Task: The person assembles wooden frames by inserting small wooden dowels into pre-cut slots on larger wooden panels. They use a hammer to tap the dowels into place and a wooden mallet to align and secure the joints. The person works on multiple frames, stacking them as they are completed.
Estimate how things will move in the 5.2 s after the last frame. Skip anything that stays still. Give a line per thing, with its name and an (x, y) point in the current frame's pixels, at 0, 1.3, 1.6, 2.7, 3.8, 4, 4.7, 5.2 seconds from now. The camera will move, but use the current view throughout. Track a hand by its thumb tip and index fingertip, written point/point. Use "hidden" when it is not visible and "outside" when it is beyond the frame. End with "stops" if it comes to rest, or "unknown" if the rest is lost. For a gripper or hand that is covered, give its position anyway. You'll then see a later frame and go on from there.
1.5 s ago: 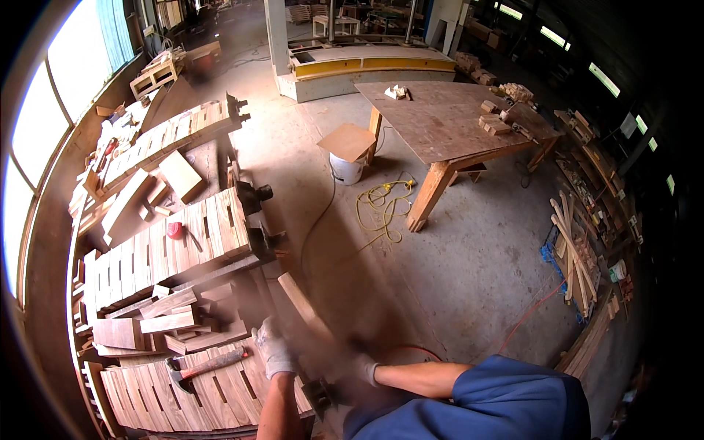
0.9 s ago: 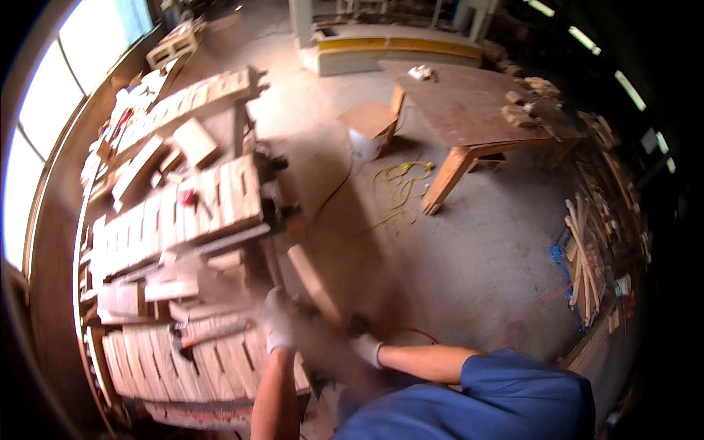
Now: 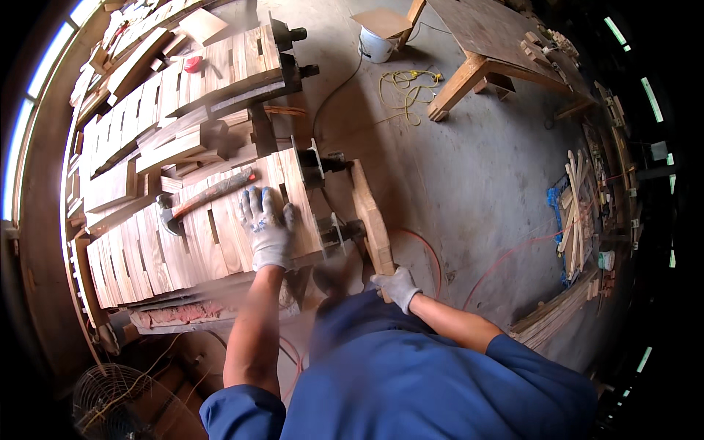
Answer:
long tapered wooden handle: (372, 218) (363, 216) (365, 217) (364, 238) (358, 244) (354, 245) (347, 239) (349, 228)
right hand: (373, 276)/(377, 278) (355, 280)/(361, 286) (348, 280)/(353, 288) (364, 279)/(370, 280) (353, 300)/(378, 265) (354, 298)/(374, 275) (350, 296)/(352, 280) (344, 259)/(342, 246)

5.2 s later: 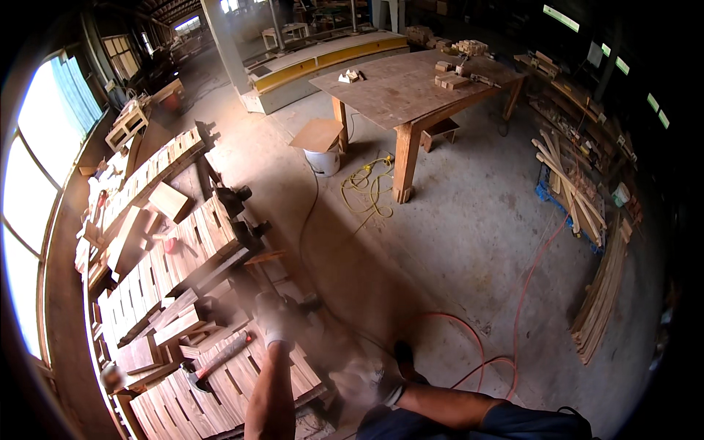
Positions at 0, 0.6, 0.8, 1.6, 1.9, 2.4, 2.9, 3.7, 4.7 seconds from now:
right hand: (341, 382)/(334, 374) (314, 348)/(312, 342) (310, 345)/(312, 341) (296, 351)/(312, 346) (299, 349)/(313, 344) (300, 349)/(317, 346) (301, 345)/(317, 344) (295, 314)/(300, 313) (287, 301)/(297, 303)

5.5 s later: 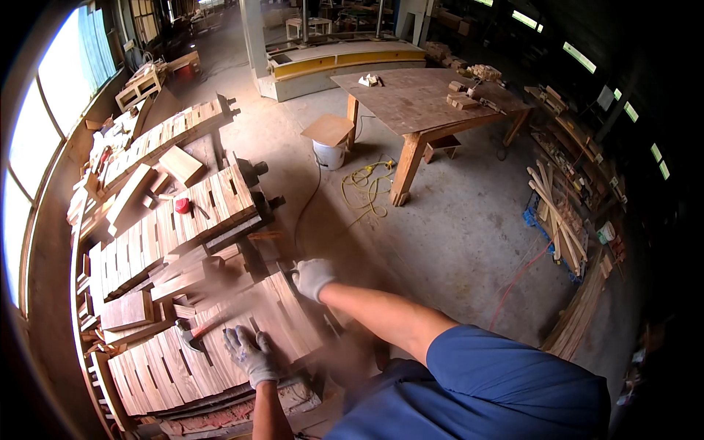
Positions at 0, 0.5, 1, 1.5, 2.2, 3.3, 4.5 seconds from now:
right hand: (294, 275)/(302, 273) (299, 273)/(310, 270) (298, 274)/(310, 270) (301, 271)/(313, 268) stops

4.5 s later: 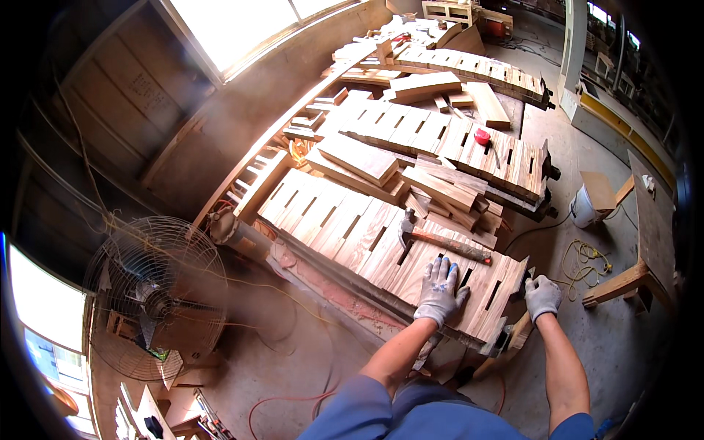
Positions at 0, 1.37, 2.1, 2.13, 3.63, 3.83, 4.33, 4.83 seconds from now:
left hand: (467, 289)/(453, 264) (465, 288)/(453, 264) (454, 289)/(445, 264) (454, 289)/(445, 264) (457, 287)/(446, 263) (480, 285)/(474, 261) (527, 263)/(517, 259) (527, 261)/(520, 261)
right hand: (530, 281)/(536, 289) (528, 282)/(535, 289) (520, 279)/(523, 282) (519, 279)/(523, 282) (530, 274)/(531, 286) (534, 273)/(534, 283) (537, 272)/(538, 280) (535, 262)/(537, 270)

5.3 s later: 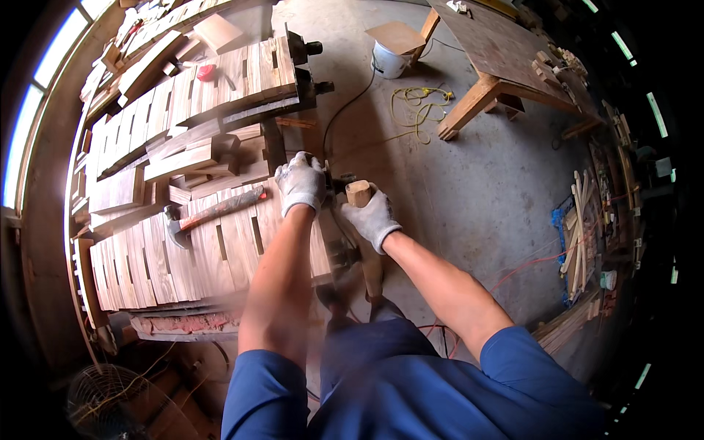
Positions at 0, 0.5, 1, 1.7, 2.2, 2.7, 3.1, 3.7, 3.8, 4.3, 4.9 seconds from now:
long tapered wooden handle: (367, 236) (384, 224) (369, 173) (356, 177) (354, 186) (359, 197) (361, 194) (354, 200) (352, 200) (348, 195) (346, 178)
left hand: (315, 158)/(309, 160) (314, 162)/(308, 163) (315, 162)/(309, 163) (309, 173)/(305, 171) (311, 168)/(306, 167) (314, 168)/(309, 167) (317, 166)/(314, 167) (312, 168)/(308, 172) (312, 170)/(309, 174) (311, 175)/(306, 176) (312, 164)/(304, 169)
right hand: (344, 205)/(355, 193) (362, 190)/(374, 180) (346, 128)/(359, 130) (312, 144)/(324, 145) (314, 141)/(330, 138) (314, 138)/(323, 131) (317, 140)/(326, 138) (313, 148)/(323, 140) (312, 150)/(322, 142) (311, 151)/(325, 141) (370, 160)/(374, 174)

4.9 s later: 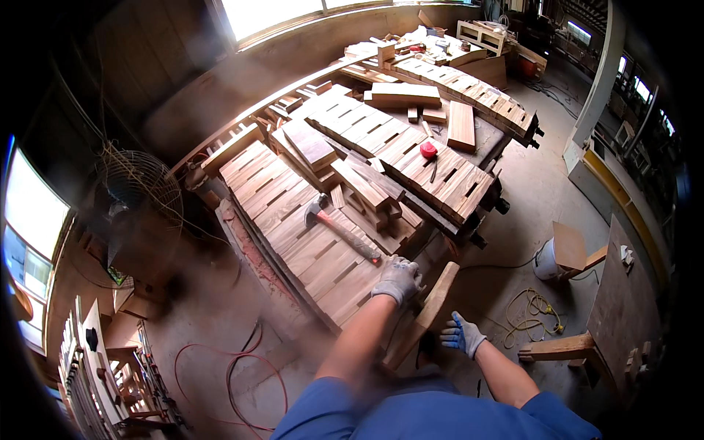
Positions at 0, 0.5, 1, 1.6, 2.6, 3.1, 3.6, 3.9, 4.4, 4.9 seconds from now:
short brown-grained wooden plank: (374, 178) (374, 178) (374, 178) (374, 178) (365, 181) (395, 170) (392, 165) stops
short pale wooden plank: (357, 185) (357, 185) (357, 185) (357, 185) (357, 185) (352, 186) (348, 201) (350, 219) (363, 217) (356, 224)
left hand: (420, 277)/(413, 274) (417, 273)/(408, 271) (409, 276)/(399, 275) (418, 273)/(404, 266) (388, 270)/(371, 260) (384, 207)/(348, 212) (365, 225)/(355, 230) (372, 238)/(359, 244) (401, 244)/(373, 245) (398, 253)/(378, 244)
right hand: (454, 314)/(447, 325) (472, 397)/(473, 402) (502, 361)/(502, 366) (464, 289)/(465, 280) (374, 208)/(378, 211) (401, 206)/(402, 208) (394, 206)/(397, 210) (389, 210)/(396, 192) (385, 210)/(393, 181) (382, 221)/(392, 200)

